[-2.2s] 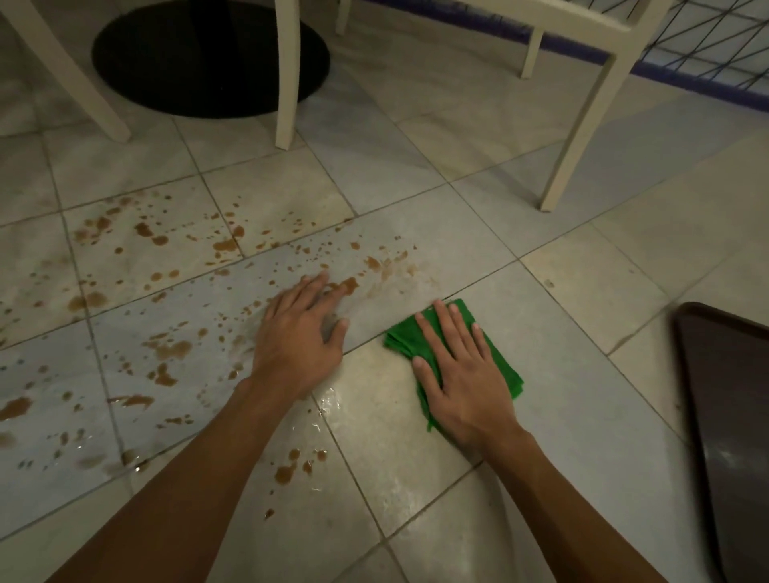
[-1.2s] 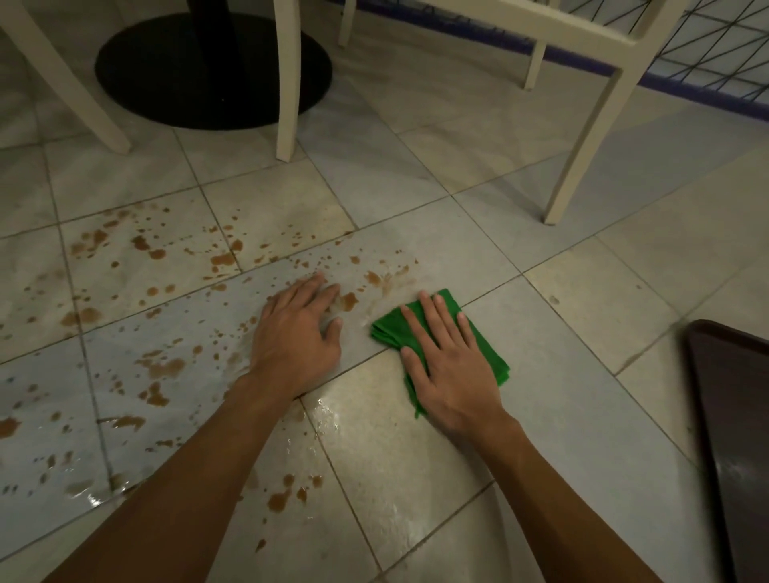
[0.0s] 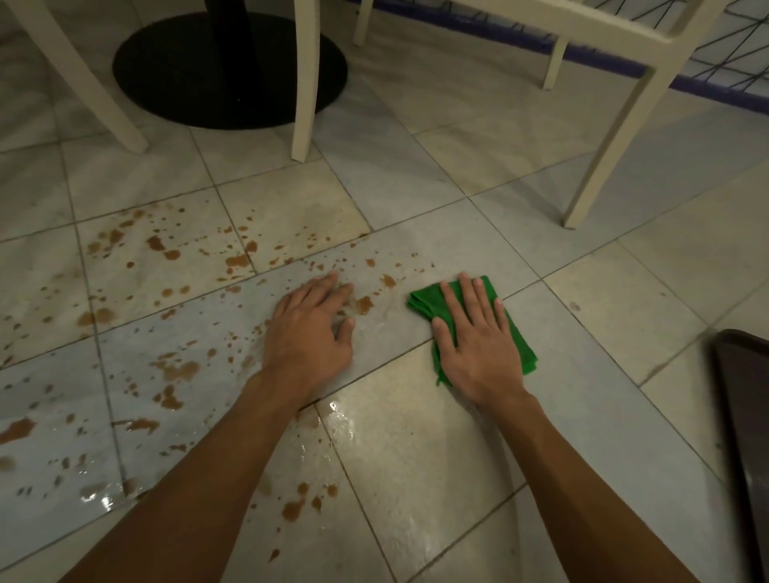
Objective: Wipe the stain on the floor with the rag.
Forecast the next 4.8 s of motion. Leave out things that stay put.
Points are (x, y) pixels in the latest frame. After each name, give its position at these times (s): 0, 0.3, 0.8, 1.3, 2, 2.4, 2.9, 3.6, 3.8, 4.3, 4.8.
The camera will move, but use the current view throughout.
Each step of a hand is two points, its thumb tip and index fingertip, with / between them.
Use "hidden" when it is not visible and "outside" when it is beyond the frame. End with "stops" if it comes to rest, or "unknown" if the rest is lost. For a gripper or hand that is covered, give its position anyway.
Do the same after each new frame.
green rag: (472, 328) (462, 292) (455, 282) (456, 279) (453, 295) (428, 287) (424, 307) (419, 322) (421, 322) (401, 324) (414, 339)
left hand: (350, 317)/(346, 277) (350, 316)/(344, 277) (350, 313)/(345, 276) (349, 315)/(344, 276) (347, 315)/(342, 278) (347, 315)/(342, 277) (338, 317)/(331, 278) (322, 320)/(317, 280) (322, 313)/(320, 274) stops
right hand: (438, 316)/(449, 278) (425, 274)/(442, 244) (420, 266)/(434, 235) (421, 261)/(437, 232) (419, 283)/(427, 249) (393, 274)/(404, 240) (390, 295)/(400, 259) (386, 301)/(408, 268) (380, 307)/(390, 269) (364, 300)/(384, 266) (382, 313)/(406, 283)

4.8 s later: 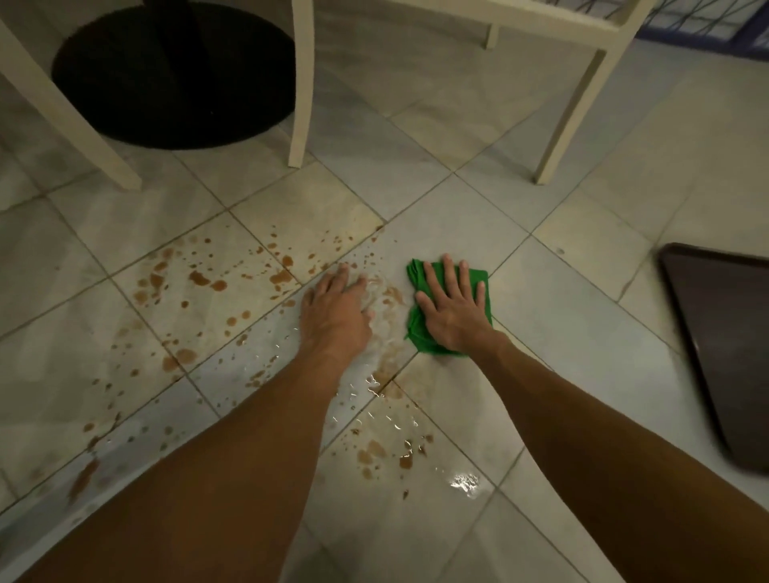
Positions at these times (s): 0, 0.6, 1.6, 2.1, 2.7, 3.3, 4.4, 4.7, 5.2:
green rag: (449, 307) (447, 294) (428, 255) (425, 263) (401, 242) (390, 236) (373, 256) (388, 259) (382, 254)
left hand: (368, 304)/(360, 267) (369, 299)/(363, 261) (354, 284)/(338, 252) (339, 287)/(324, 256) (332, 293)/(318, 262) (331, 294)/(316, 263) (321, 305)/(303, 275) (316, 304)/(298, 273) (313, 308)/(294, 276)
right hand: (420, 292)/(430, 261) (417, 284)/(419, 252) (398, 250)/(388, 222) (393, 257)/(387, 227) (367, 231)/(370, 202) (355, 228)/(357, 199) (338, 249)/(339, 218) (356, 250)/(355, 220) (349, 243)/(349, 214)

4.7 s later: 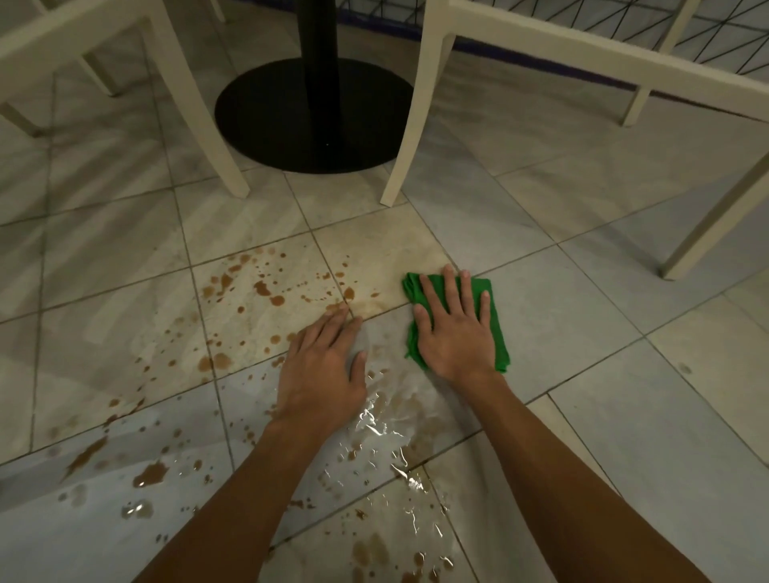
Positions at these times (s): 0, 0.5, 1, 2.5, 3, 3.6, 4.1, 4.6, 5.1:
green rag: (455, 322) (450, 315) (444, 315) (481, 363) (475, 374) (455, 374) (450, 366) (440, 366) (429, 365)
left hand: (362, 349)/(354, 311) (357, 354)/(348, 313) (354, 356)/(347, 316) (364, 378)/(357, 331) (349, 380)/(342, 333) (343, 383)/(335, 334) stops
right hand: (421, 303)/(429, 271) (416, 294)/(425, 264) (412, 294)/(424, 264) (440, 346)/(448, 307) (434, 357)/(440, 316) (414, 364)/(419, 320) (408, 352)/(419, 311) (399, 351)/(409, 310) (388, 350)/(400, 309)

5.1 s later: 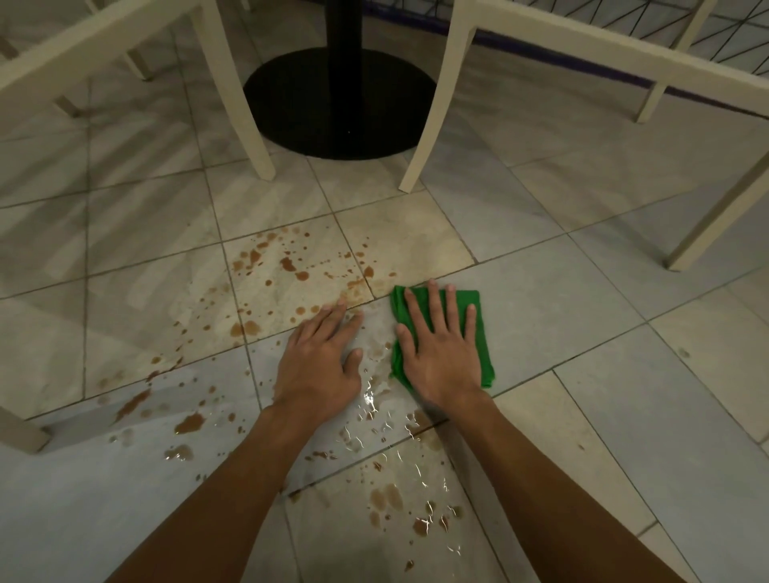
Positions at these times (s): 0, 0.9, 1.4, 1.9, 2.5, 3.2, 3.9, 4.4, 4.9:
green rag: (442, 338) (429, 343) (417, 342) (410, 341) (464, 383) (483, 384) (470, 417) (465, 408) (466, 403)
left hand: (359, 348)/(356, 307) (346, 347)/(353, 309) (344, 346)/(343, 310) (338, 348)/(340, 310) (353, 370)/(350, 325) (353, 370)/(349, 324) (352, 370)/(349, 324) (346, 368)/(343, 325) (345, 369)/(344, 324)
right hand: (404, 322)/(416, 286) (391, 330)/(398, 291) (380, 327)/(390, 289) (375, 325)/(389, 287) (435, 382)/(428, 337) (444, 372)/(449, 328) (437, 419)/(432, 370) (431, 411)/(425, 362) (433, 406)/(428, 357)

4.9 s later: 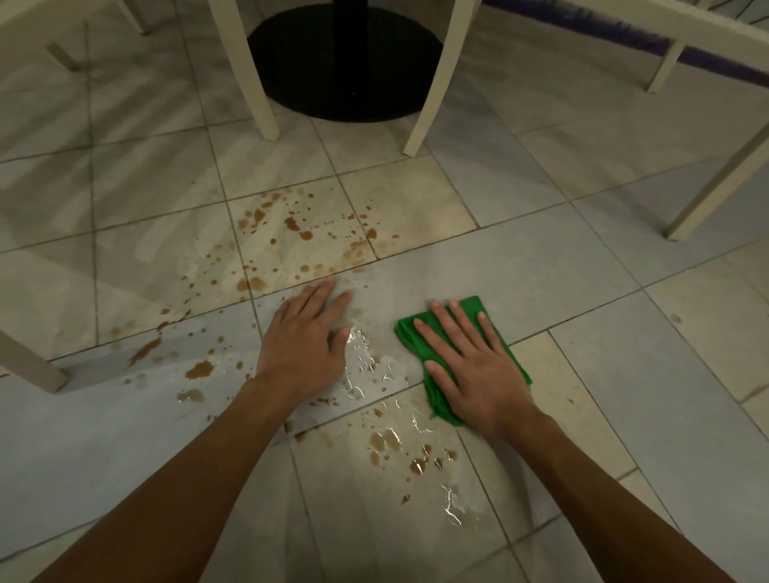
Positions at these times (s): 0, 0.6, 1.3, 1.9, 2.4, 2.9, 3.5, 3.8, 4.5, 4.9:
green rag: (461, 357) (463, 349) (424, 340) (411, 354) (410, 360) (408, 366) (426, 351) (414, 355) (465, 407) (469, 431)
left hand: (346, 324)/(346, 282) (343, 324)/(341, 283) (330, 328)/(329, 289) (329, 326)/(328, 287) (326, 328)/(326, 291) (319, 324)/(323, 289) (312, 325)/(317, 288) (321, 332)/(323, 291) (350, 358)/(340, 307) (348, 359)/(338, 310)
right hand: (430, 360)/(426, 314) (432, 344)/(432, 301) (385, 334)/(389, 291) (374, 357)/(372, 313) (373, 365)/(368, 321) (377, 374)/(362, 333) (395, 354)/(382, 315) (380, 359)/(371, 316) (426, 402)/(424, 351) (428, 426)/(431, 372)

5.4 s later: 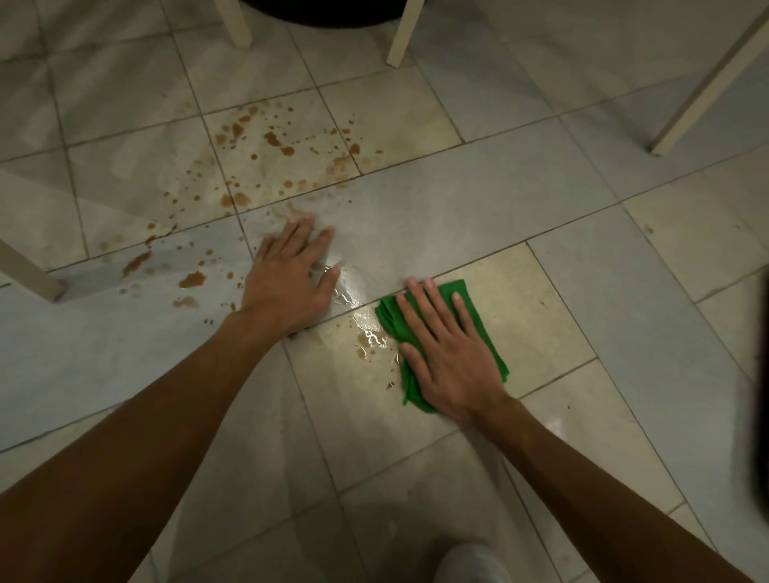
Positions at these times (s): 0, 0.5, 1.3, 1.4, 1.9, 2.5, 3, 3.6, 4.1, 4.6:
green rag: (442, 344) (438, 340) (420, 311) (405, 329) (398, 320) (399, 333) (411, 346) (412, 332) (395, 311) (393, 313)
left hand: (336, 267)/(326, 223) (332, 267)/(323, 223) (313, 260)/(304, 223) (311, 261)/(303, 222) (308, 262)/(302, 226) (306, 263)/(301, 226) (306, 261)/(301, 224) (293, 266)/(286, 232) (290, 264)/(285, 226) (288, 265)/(280, 226)
right hand: (404, 343)/(408, 294) (402, 339)/(401, 291) (381, 304)/(385, 259) (365, 329)/(367, 281) (358, 317)/(361, 270) (361, 333)/(361, 284) (376, 347)/(373, 299) (376, 331)/(375, 284) (358, 310)/(357, 264) (358, 312)/(353, 267)

